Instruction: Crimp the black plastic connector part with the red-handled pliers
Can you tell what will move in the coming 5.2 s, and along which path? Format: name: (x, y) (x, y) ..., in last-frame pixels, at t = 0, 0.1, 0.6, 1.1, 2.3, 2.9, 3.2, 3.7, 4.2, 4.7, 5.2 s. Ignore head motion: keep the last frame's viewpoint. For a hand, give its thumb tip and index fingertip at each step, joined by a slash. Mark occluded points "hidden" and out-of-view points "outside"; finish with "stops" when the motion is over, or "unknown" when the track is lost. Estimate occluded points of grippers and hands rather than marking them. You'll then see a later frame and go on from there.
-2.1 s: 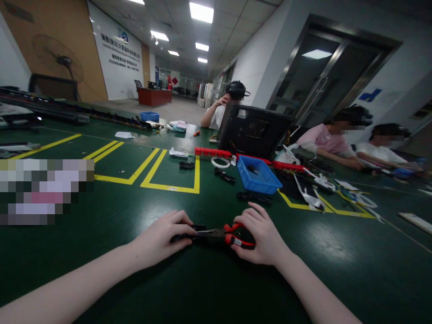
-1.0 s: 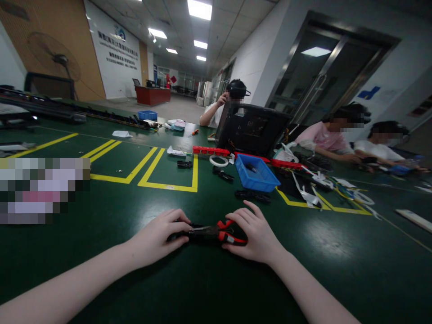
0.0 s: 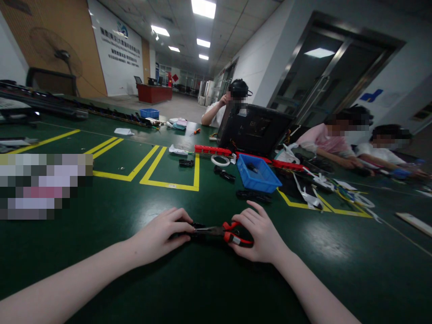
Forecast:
red-handled needle-nose pliers: (226, 232) (226, 232) (228, 232) (227, 231) (226, 232) (226, 232) (227, 230) (227, 231) (226, 232) (231, 230) (231, 224)
right hand: (231, 242)/(232, 223) (232, 242)/(232, 223) (233, 241)/(233, 223) (233, 239)/(233, 221) (231, 242)/(231, 224) (232, 239)/(231, 222) (234, 236)/(232, 219) (234, 235)/(232, 218) (232, 238)/(230, 222) (237, 236)/(235, 220) (236, 229)/(235, 209)

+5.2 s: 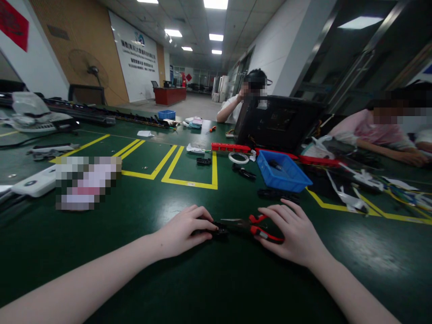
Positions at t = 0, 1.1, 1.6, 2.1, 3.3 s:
red-handled needle-nose pliers: (254, 226) (249, 214) (243, 222) (242, 223) (245, 218)
black plastic connector part: (217, 230) (219, 231) (219, 232) (218, 233) (211, 224)
left hand: (208, 236)/(219, 230) (209, 234)/(224, 231) (210, 236)/(221, 234) (209, 237)/(220, 235) (207, 226)/(213, 225)
right hand: (260, 231)/(258, 210) (257, 217)/(254, 204) (249, 234)/(246, 212) (246, 236)/(255, 193) (250, 228)/(256, 211)

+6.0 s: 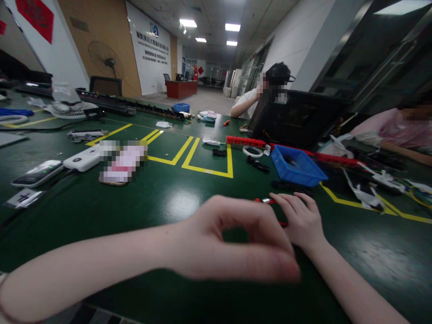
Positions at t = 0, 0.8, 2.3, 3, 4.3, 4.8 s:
red-handled needle-nose pliers: (262, 203) (258, 210) (258, 213) (260, 211) (260, 214) (261, 214)
black plastic connector part: (225, 202) (225, 205) (227, 206) (225, 206) (232, 210) (231, 211)
left hand: (279, 260)/(262, 259) (225, 210)/(230, 208) (226, 212)/(231, 209) (226, 211)/(231, 210) (225, 210)/(238, 205) (225, 212)/(237, 206)
right hand: (265, 214)/(270, 195) (264, 218)/(268, 200) (265, 222)/(266, 204) stops

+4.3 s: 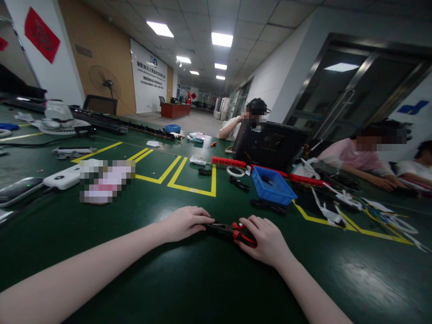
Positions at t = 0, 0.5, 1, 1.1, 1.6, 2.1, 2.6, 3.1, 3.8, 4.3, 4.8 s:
left hand: (204, 227)/(215, 222) (204, 229)/(215, 223) (204, 228)/(210, 226) stops

